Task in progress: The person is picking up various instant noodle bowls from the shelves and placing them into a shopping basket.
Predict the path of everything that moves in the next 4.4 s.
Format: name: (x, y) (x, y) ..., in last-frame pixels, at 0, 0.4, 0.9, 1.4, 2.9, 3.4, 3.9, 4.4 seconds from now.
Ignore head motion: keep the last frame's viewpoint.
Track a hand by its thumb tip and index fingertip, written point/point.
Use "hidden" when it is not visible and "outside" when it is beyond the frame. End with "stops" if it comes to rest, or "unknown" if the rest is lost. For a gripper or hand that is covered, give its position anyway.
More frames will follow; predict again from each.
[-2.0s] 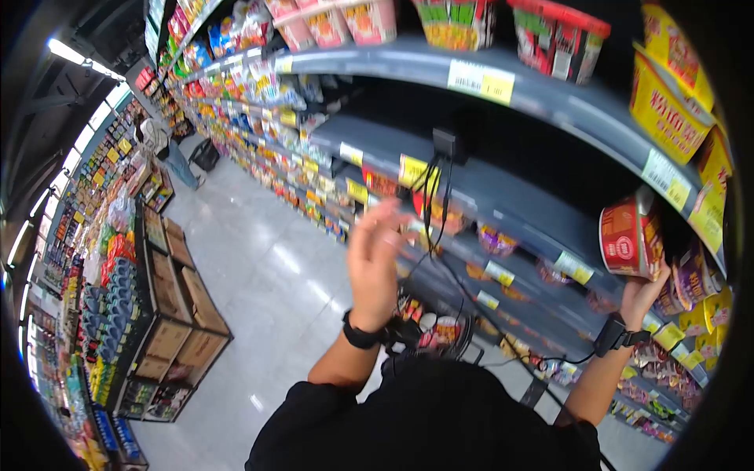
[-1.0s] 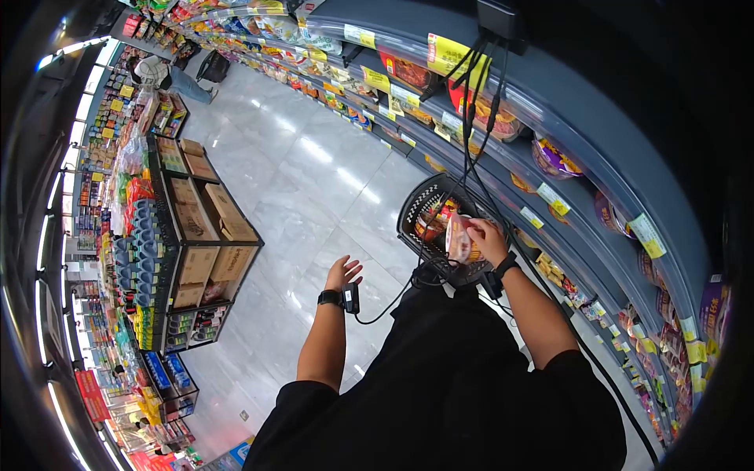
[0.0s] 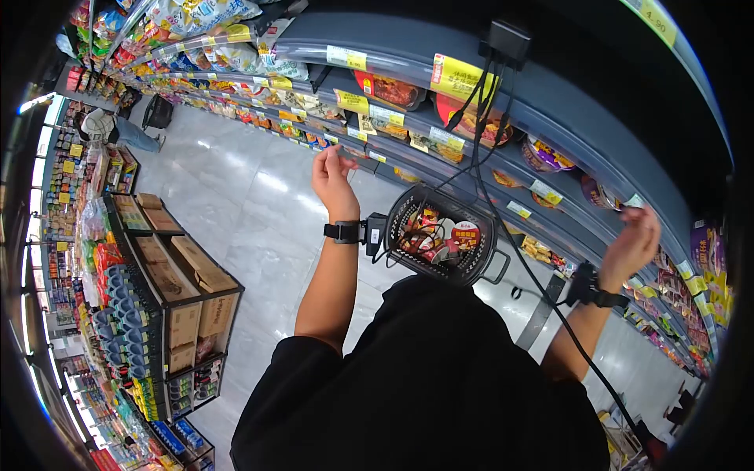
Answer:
black electronic box with cables: (509, 42) (509, 42) (509, 42) (485, 75) (368, 195) (320, 231) (291, 240) (236, 267)
left hand: (336, 168)/(342, 163) (333, 185)/(342, 183) (388, 107)/(392, 101) (464, 55)/(463, 68) (350, 226)/(346, 212) (322, 255)/(303, 252) (312, 270)/(290, 271) (275, 305)/(260, 309)
right hand: (590, 218)/(588, 208) (620, 212)/(615, 201) (513, 128)/(514, 113) (468, 68)/(474, 74) (359, 232)/(350, 210) (321, 261)/(306, 249) (299, 267)/(299, 269) (259, 285)/(264, 299)

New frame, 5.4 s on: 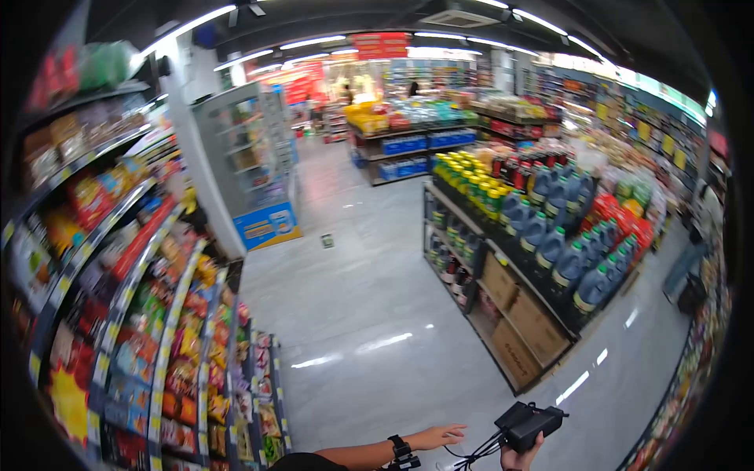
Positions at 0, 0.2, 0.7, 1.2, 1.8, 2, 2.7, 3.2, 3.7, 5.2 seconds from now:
black electronic box with cables: (529, 425) (524, 441) (553, 443) (592, 429) (641, 394) (649, 377) (660, 324) (657, 316) (652, 294) (656, 284)
left hand: (442, 402)/(450, 389) (444, 396)/(450, 391) (461, 364)/(461, 359) (492, 362)/(489, 367) (569, 327)/(571, 320) (563, 330)/(562, 324) (576, 317)/(572, 315) (581, 301)/(580, 296) (593, 290)/(589, 295) (607, 271)/(606, 273)
right hand: (515, 392)/(505, 382) (516, 409)/(512, 390) (556, 410)/(557, 394) (601, 397)/(598, 385) (645, 364)/(642, 359) (651, 349)/(646, 346) (657, 305)/(652, 299) (658, 298)/(655, 295) (653, 279)/(649, 278) (652, 270)/(648, 270)

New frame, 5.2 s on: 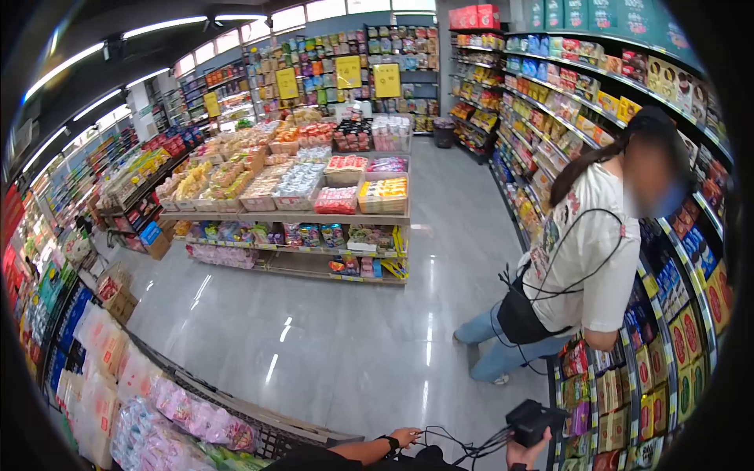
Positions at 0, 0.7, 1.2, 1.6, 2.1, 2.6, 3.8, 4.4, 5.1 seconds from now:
black electronic box with cables: (535, 422) outside outside outside outside outside hidden hidden hidden
left hand: (411, 398)/(415, 394) (408, 399)/(416, 401) (414, 403)/(418, 403) (448, 423)/(448, 421) (488, 469)/(494, 466) outside unknown
right hand: (519, 391)/(507, 382) outside outside outside outside outside unknown

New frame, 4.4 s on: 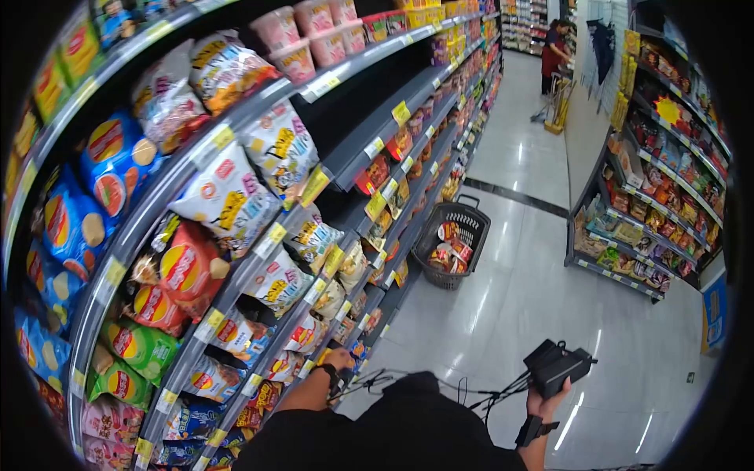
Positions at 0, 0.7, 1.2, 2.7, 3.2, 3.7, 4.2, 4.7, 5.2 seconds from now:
black electronic box with cables: (558, 367) (596, 227) (559, 171) (504, 72) (517, 73) (522, 72) (525, 70) (518, 70) (506, 28)
left hand: (356, 329)/(355, 329) (447, 248)/(445, 248) (529, 176)/(519, 161) (490, 76)/(495, 80) (505, 69)/(492, 71) (506, 67)/(489, 64) (498, 59)/(491, 54) (496, 40)/(492, 40) (496, 28)/(494, 27)
right hand: (533, 349)/(526, 331) (571, 225)/(562, 221) (536, 166)/(533, 162) (500, 71)/(496, 65) (505, 73)/(505, 70) (509, 68)/(496, 68) (502, 66)/(491, 72) (509, 69)/(501, 77) (519, 48)/(510, 60)

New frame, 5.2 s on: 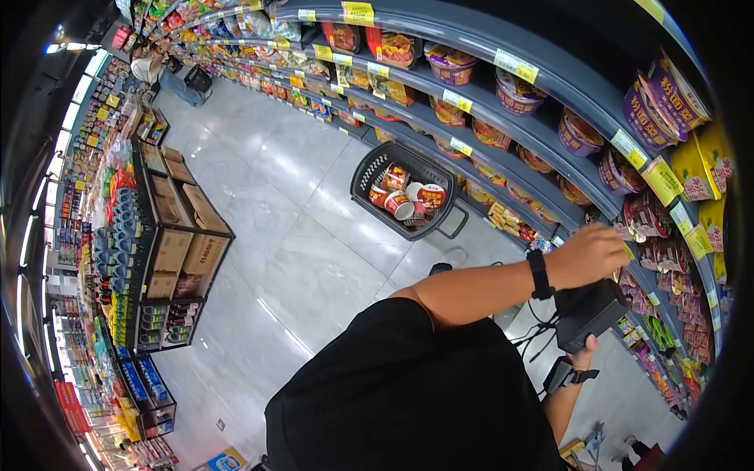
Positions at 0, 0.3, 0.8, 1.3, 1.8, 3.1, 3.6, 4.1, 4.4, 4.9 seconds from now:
black electronic box with cables: (588, 311) (564, 296) (548, 316) (554, 347) (538, 361) (545, 265) (486, 197) (492, 187) (497, 182) hidden
left hand: (557, 256)/(561, 253) (543, 230)/(544, 224) (547, 244)/(549, 240) (558, 273)/(560, 268) (533, 278)/(543, 281) (538, 196)/(551, 192) (535, 170)/(543, 162) (539, 158)/(541, 156) (535, 162)/(534, 165) (571, 193)/(564, 203)
right hand: (545, 317)/(540, 292) (529, 301)/(526, 273) (522, 313)/(520, 279) (527, 340)/(533, 295) (515, 363)/(547, 303) (515, 259)/(541, 224) (538, 227)/(556, 196) (545, 229)/(567, 196) (534, 234)/(557, 197) (540, 267)/(568, 231)

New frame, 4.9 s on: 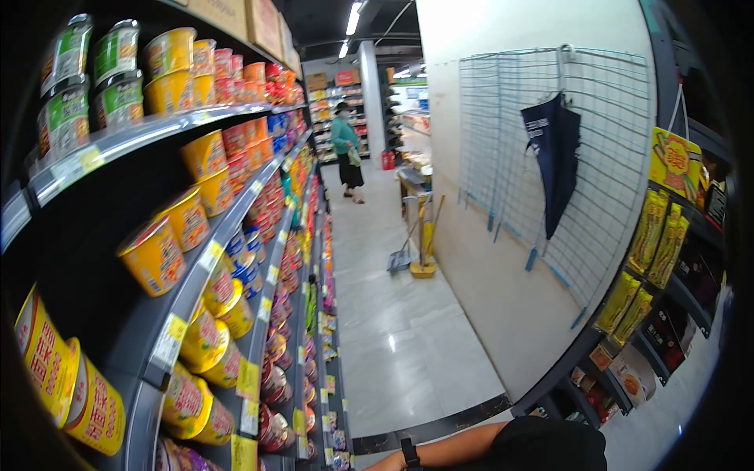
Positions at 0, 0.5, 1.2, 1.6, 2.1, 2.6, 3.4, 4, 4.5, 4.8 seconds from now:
black electronic box with cables: hidden hidden hidden hidden (437, 367) (436, 335) outside outside outside outside
left hand: (320, 454)/(330, 455) (345, 388)/(347, 382) (401, 356)/(402, 357) (374, 355)/(376, 354) (371, 334)/(367, 327) (419, 396)/(388, 396) outside outside outside outside
right hand: (384, 446)/(345, 443) (412, 398)/(386, 388) (445, 379)/(427, 364) (435, 377)/(415, 365) (434, 356)/(411, 353) (432, 368)/(410, 382) outside outside outside outside

